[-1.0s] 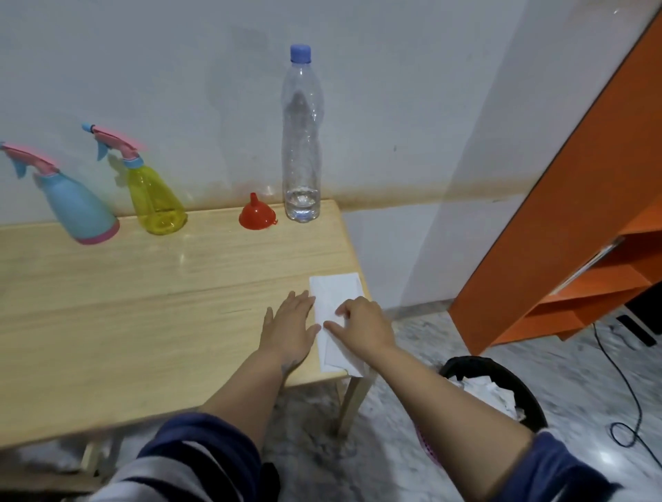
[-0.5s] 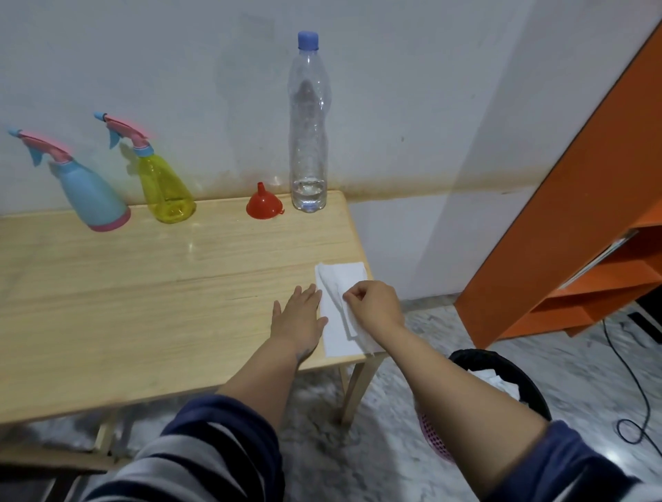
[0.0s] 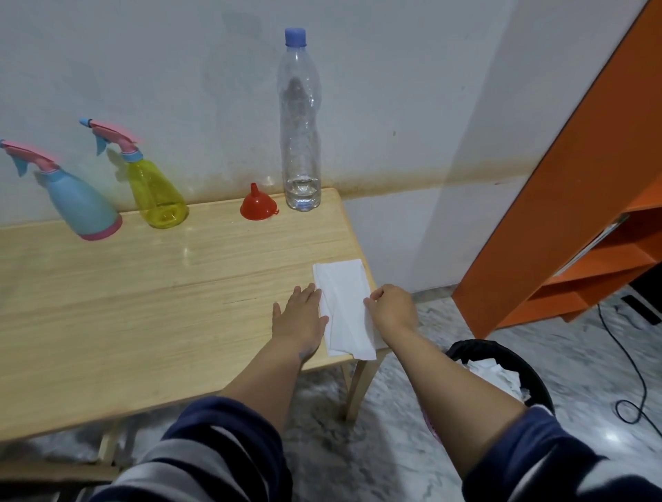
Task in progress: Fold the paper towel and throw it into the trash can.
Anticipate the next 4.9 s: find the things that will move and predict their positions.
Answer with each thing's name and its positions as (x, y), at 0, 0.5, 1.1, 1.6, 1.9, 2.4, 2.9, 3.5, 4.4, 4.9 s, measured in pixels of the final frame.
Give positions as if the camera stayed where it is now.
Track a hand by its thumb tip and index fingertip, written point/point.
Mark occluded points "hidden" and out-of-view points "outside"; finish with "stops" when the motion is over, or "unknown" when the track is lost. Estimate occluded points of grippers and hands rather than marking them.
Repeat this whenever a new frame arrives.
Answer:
white paper towel sheet: (349, 308) (353, 295) (374, 263) (297, 211) (177, 226) (75, 276) (93, 279) (92, 281) (93, 314) (91, 361)
left hand: (323, 312)/(316, 284) (323, 312)/(316, 284) (323, 258)/(309, 225) (245, 200)/(254, 191) (137, 220)/(134, 196) (32, 268)/(17, 234) (68, 264)/(53, 234) (77, 306)/(76, 264) (57, 347)/(67, 317) (53, 396)/(64, 363)
right hand: (371, 296)/(373, 298) (384, 272)/(378, 268) (382, 248)/(353, 218) (319, 193)/(269, 181) (224, 222)/(201, 210) (114, 242)/(103, 232) (115, 253)/(123, 225) (96, 292)/(115, 261) (125, 329)/(121, 310) (140, 374)/(127, 357)

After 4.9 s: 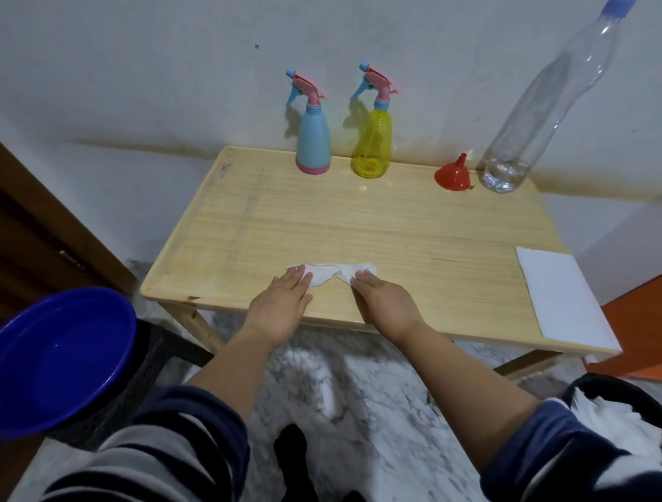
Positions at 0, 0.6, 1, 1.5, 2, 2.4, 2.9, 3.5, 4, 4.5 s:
white paper towel sheet: (332, 272) (360, 234) (382, 179) (378, 185) (386, 219) (401, 263) (422, 295) (451, 216) (445, 201) (450, 220)
left hand: (307, 290)/(308, 267) (333, 231)/(337, 231) (350, 181)/(360, 173) (375, 198)/(368, 181) (387, 243)/(373, 215) (399, 286)/(384, 257) (386, 307)/(402, 290) (425, 216)/(429, 211) (427, 210)/(423, 206) (431, 222)/(428, 216)
right hand: (370, 295)/(353, 278) (393, 246)/(379, 235) (411, 191)/(401, 187) (394, 194)/(395, 187) (405, 235)/(405, 219) (428, 278)/(418, 263) (457, 312)/(443, 311) (487, 232)/(469, 221) (467, 209)/(461, 201) (481, 222)/(470, 221)

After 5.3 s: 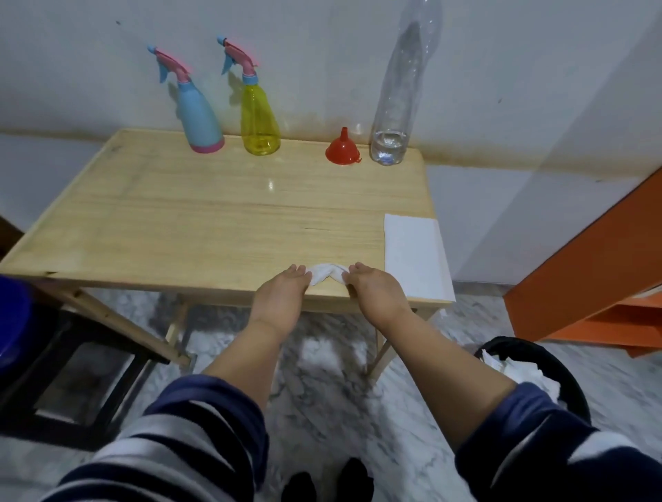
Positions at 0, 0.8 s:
white paper towel sheet: (328, 272) (605, 295)
left hand: (293, 286)/(307, 274) (566, 284)/(578, 283)
right hand: (364, 285)/(350, 278) (652, 318)/(636, 304)

